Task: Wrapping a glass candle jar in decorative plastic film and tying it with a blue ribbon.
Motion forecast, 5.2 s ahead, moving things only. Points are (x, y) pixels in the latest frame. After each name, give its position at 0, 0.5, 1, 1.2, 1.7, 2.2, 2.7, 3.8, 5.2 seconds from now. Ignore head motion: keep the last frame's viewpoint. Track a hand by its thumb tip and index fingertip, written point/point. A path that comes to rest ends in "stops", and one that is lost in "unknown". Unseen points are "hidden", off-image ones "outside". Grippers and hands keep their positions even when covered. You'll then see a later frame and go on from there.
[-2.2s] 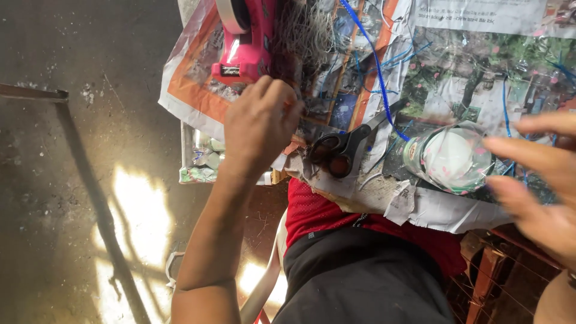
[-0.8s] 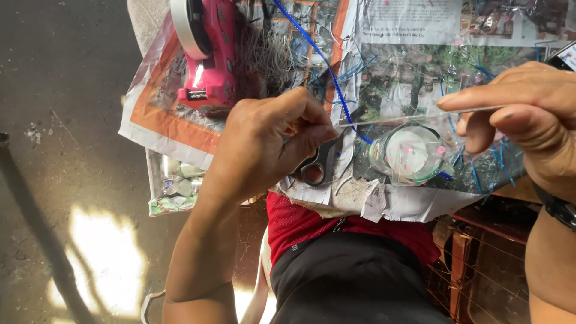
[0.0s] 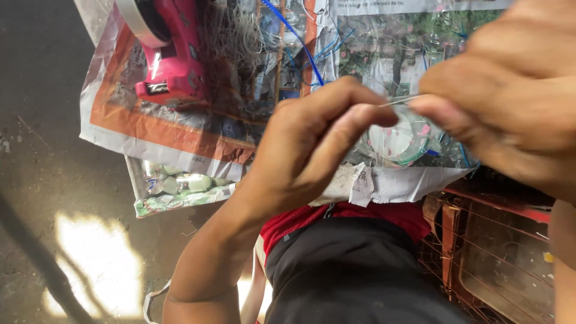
clear plastic film with pink dots: (400, 137) (423, 132) (437, 145) (429, 138) (412, 132) (416, 125) (407, 117) (404, 126) (402, 129)
thin white string: (401, 101) (383, 103) hidden hidden hidden hidden hidden hidden hidden
left hand: (368, 107)/(385, 117) (374, 121)/(365, 121) (331, 74)/(350, 70) (352, 109)/(363, 111) (354, 157)/(357, 84) (373, 144)/(375, 102) (389, 135)/(377, 119) (364, 130)/(374, 125) (374, 140)/(366, 124)
right hand: (448, 97)/(445, 88) (476, 146)/(473, 134) (392, 183)/(436, 107) (389, 158)/(417, 102) (390, 173)/(407, 92) (403, 141)/(412, 107) (400, 122)/(413, 122) (402, 134)/(395, 121) (399, 138)/(388, 113)

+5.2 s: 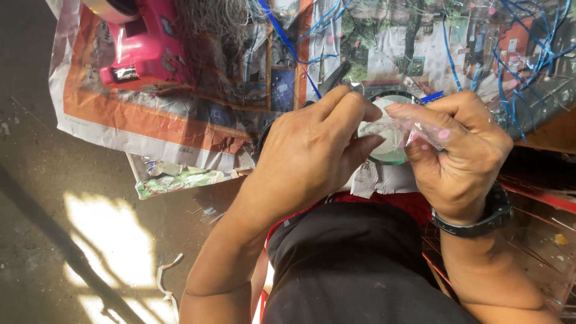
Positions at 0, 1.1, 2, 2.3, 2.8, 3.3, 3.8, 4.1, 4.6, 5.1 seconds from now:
clear plastic film with pink dots: (414, 131) (407, 127) (416, 122) (394, 161) (414, 145) (409, 150) (405, 144) (409, 137) (413, 116) (405, 96)
thin white string: hidden hidden hidden (390, 84) (367, 111) (416, 99) (399, 98) (381, 95) (369, 109) (380, 149)
left hand: (379, 139)/(370, 121) (381, 126)/(384, 120) (341, 111)/(365, 103) (344, 112)/(361, 107) (349, 111)/(339, 103) (415, 86)/(389, 97) (388, 92)/(364, 94) (360, 86)/(344, 106) (331, 109)/(346, 109) (371, 160)/(375, 177)
right hand: (409, 138)/(398, 104) (397, 135)/(398, 114) (407, 123)/(395, 109) (398, 127)/(382, 129) (419, 132)/(395, 113) (408, 138)/(393, 115) (416, 132)/(396, 113) (413, 154)/(398, 110) (416, 120)/(409, 96) (401, 88)/(405, 83)

